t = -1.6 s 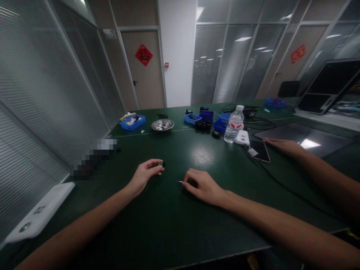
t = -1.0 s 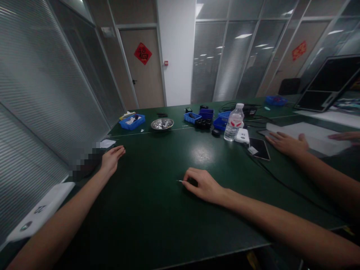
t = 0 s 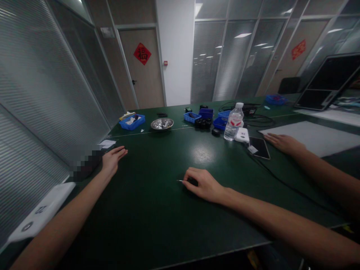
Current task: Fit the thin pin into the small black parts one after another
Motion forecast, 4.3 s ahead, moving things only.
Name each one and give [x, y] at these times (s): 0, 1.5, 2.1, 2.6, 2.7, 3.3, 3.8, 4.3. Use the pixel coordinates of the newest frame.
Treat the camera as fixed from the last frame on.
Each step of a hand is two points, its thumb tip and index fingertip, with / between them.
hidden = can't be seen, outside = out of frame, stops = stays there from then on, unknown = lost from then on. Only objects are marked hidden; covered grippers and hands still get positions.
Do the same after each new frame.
left hand: [126, 151]/[124, 148] [176, 190]/[179, 184] [177, 191]/[183, 187] [177, 191]/[184, 182] [177, 192]/[184, 182] [175, 184]/[178, 183] [171, 176]/[172, 174] [171, 178]/[172, 178]

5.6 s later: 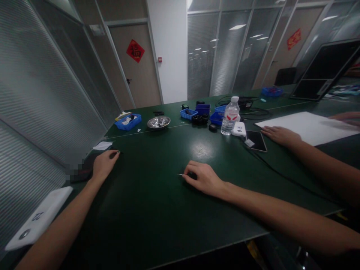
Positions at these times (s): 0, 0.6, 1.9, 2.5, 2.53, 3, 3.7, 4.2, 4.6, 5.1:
thin metal pin: [181, 175] [180, 175] [180, 175] [180, 183] [180, 183] [177, 182] [179, 175] stops
small black part: hidden hidden [175, 183] [176, 183] [176, 183] [176, 183] [176, 183] [177, 178] [152, 159] hidden
left hand: [119, 154]/[118, 152] [118, 154]/[116, 153] [176, 186]/[176, 185] [175, 186]/[176, 184] [175, 186]/[176, 184] [175, 186]/[176, 184] [175, 187]/[179, 183] [172, 181]/[179, 178] [149, 161]/[152, 158] [112, 155]/[109, 154]
right hand: [185, 177]/[186, 176] [185, 177]/[186, 177] [185, 178]/[186, 177] [184, 185]/[187, 184] [184, 185]/[186, 184] [182, 185]/[182, 184] [183, 177]/[185, 177] stops

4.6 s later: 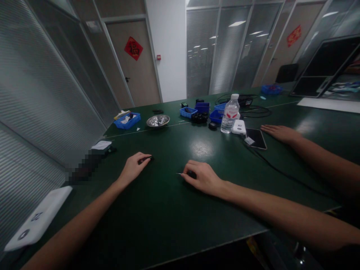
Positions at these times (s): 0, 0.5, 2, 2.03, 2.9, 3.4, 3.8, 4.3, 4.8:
thin metal pin: [179, 173] [180, 174] [180, 178] [180, 178] [179, 179] [180, 181] [179, 179] stops
left hand: [149, 160]/[151, 156] [111, 154]/[108, 153] [175, 184]/[178, 181] [175, 184]/[178, 180] [175, 183]/[179, 180] [175, 183]/[180, 179] [176, 185]/[181, 181] [176, 185]/[181, 176] [173, 180]/[179, 176]

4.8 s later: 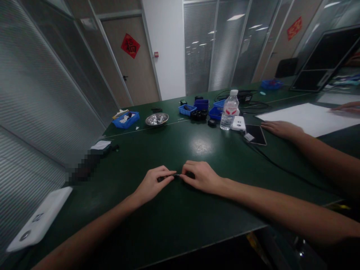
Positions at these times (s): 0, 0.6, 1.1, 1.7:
small black part: [175, 175] [115, 151] hidden hidden
left hand: [173, 178]/[178, 174] [116, 154]/[116, 151] [112, 153]/[110, 153] [105, 152]/[103, 150]

